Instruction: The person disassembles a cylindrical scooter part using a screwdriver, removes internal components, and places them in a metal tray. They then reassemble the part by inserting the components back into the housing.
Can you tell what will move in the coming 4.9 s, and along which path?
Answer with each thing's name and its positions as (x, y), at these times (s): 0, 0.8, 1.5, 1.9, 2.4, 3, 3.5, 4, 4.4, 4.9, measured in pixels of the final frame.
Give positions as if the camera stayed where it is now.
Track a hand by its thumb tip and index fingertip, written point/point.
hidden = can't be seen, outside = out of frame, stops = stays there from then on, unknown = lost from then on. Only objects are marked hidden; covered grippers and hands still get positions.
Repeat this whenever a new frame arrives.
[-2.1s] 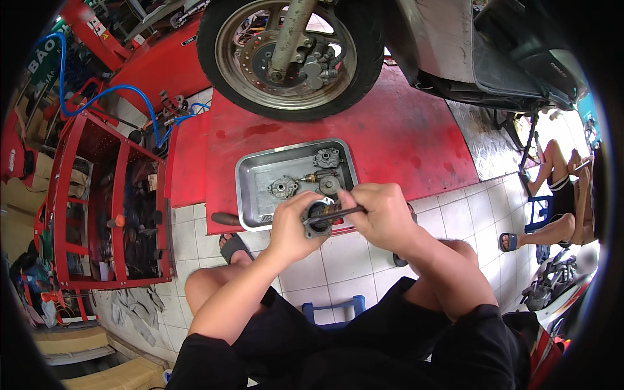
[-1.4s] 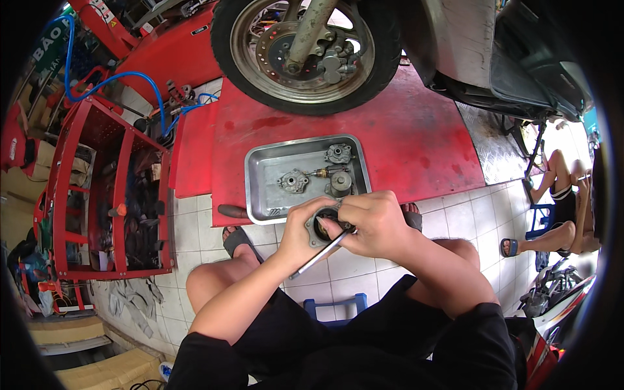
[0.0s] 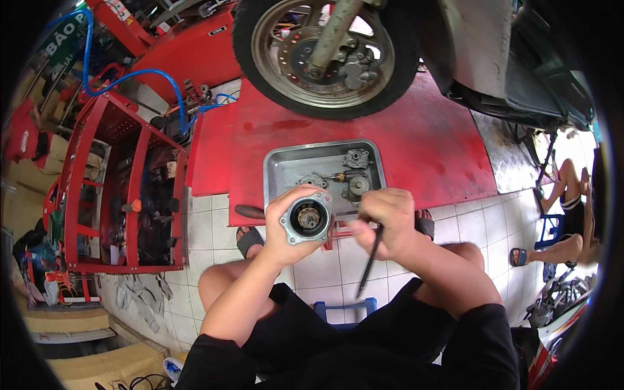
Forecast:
cylindrical starter motor housing with armature: (308, 218) (217, 180) (245, 186) (320, 224) (341, 220) (313, 209) (316, 209) (313, 216) (312, 220) (318, 219)
grey metal motor end cap: (312, 181) (312, 181) (313, 173) (358, 184) (382, 200) (399, 187) (401, 193) (381, 194) (379, 200) (370, 205)
long black screwdriver shaft: (371, 259) (308, 180) (328, 162) (376, 164) (398, 170) (424, 173) (433, 179) (410, 172) (398, 177) (401, 180)
left hand: (331, 230)/(323, 197) (225, 162)/(216, 162) (267, 174)/(256, 167) (337, 237)/(336, 207) (354, 239)/(344, 205) (322, 211)/(321, 190) (320, 212)/(324, 197) (313, 199)/(329, 203) (315, 202)/(331, 210) (327, 204)/(334, 209)
right hand: (342, 226)/(370, 224) (324, 203)/(326, 184) (313, 177)/(315, 167) (381, 183)/(353, 165) (403, 208)/(371, 177) (405, 222)/(401, 154) (399, 239)/(409, 160) (400, 201)/(374, 169) (399, 189)/(368, 184) (373, 229)/(371, 187)

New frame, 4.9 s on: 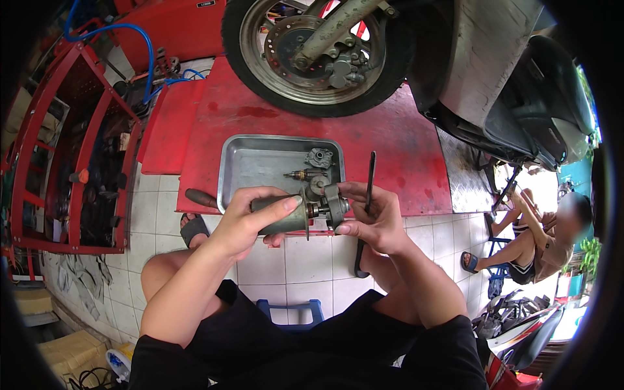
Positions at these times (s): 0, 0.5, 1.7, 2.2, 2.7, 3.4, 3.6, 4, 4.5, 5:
cylindrical starter motor housing with armature: (281, 214) (289, 220) (290, 230) (306, 236) (303, 230) (301, 230) (301, 230) (304, 229) (296, 228) (318, 198)
grey metal motor end cap: (334, 207) (326, 217) (326, 229) (335, 230) (329, 227) (332, 229) (332, 229) (331, 231) (332, 233) (324, 221)
long black screwdriver shaft: (371, 185) (357, 196) (367, 219) (357, 195) (350, 195) (357, 198) (357, 197) (357, 196) (353, 199) (377, 197)
left hand: (294, 200)/(298, 206) (304, 210)/(306, 214) (309, 236)/(308, 219) (320, 254)/(318, 215) (308, 244)/(323, 231) (309, 244)/(321, 242) (309, 243)/(323, 242) (306, 243)/(318, 235) (319, 258)/(310, 199) (302, 243)/(300, 197)
right hand: (336, 231)/(338, 188) (325, 245)/(328, 196) (328, 261)/(329, 214) (337, 242)/(336, 213) (331, 234)/(332, 214) (332, 242)/(331, 211) (332, 241)/(332, 211) (337, 238)/(335, 211) (350, 214)/(331, 216) (344, 210)/(343, 202)

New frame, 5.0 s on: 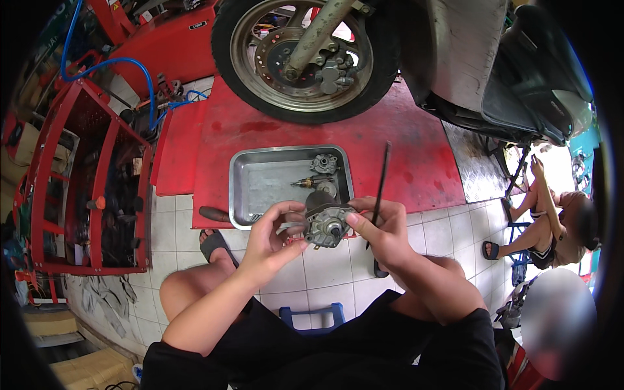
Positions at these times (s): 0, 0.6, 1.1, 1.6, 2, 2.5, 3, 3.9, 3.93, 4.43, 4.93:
cylindrical starter motor housing with armature: (321, 205) (331, 217) (326, 213) (306, 225) (310, 232) (214, 190) (180, 204) (220, 202) (222, 201) (224, 189) (246, 191)
grey metal motor end cap: (329, 226) (334, 255) (330, 247) (331, 212) (321, 214) (205, 163) (181, 197) (208, 177) (210, 176) (208, 168) (231, 170)
long black screwdriver shaft: (378, 197) (407, 286) (409, 274) (381, 201) (367, 200) (318, 187) (257, 204) (259, 183) (259, 182) (261, 169) (312, 159)
left hand: (309, 250)/(303, 205) (316, 260)/(308, 243) (312, 248)/(306, 235) (318, 245)/(306, 191) (328, 240)/(314, 193) (213, 182)/(216, 143) (212, 200)/(191, 178) (184, 178)/(219, 168) (181, 176)/(221, 166) (174, 172)/(218, 162) (204, 167)/(243, 166)
right hand: (347, 214)/(346, 206) (348, 261)/(355, 235) (345, 252)/(353, 228) (351, 198)/(348, 207) (341, 197)/(345, 213) (293, 192)/(308, 203) (269, 216)/(267, 209) (272, 213)/(270, 207) (272, 212)/(270, 206) (266, 186)/(260, 185) (296, 172)/(289, 169)

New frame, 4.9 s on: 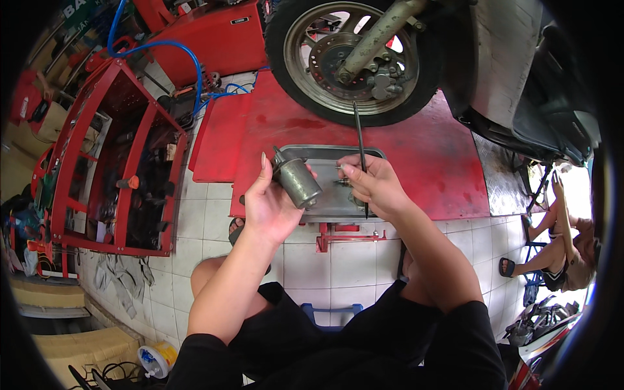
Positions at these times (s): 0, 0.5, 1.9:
cylindrical starter motor housing with armature: (298, 182) (351, 205) (349, 209)
grey metal motor end cap: (286, 161) (342, 184) (340, 187)
long black screwdriver shaft: (362, 158) (365, 180) (356, 193)
left hand: (259, 155)/(297, 158) (326, 169)/(356, 178) (329, 186)/(347, 184)
right hand: (347, 169)/(339, 166) (361, 200)/(361, 188) (353, 198)/(360, 189)

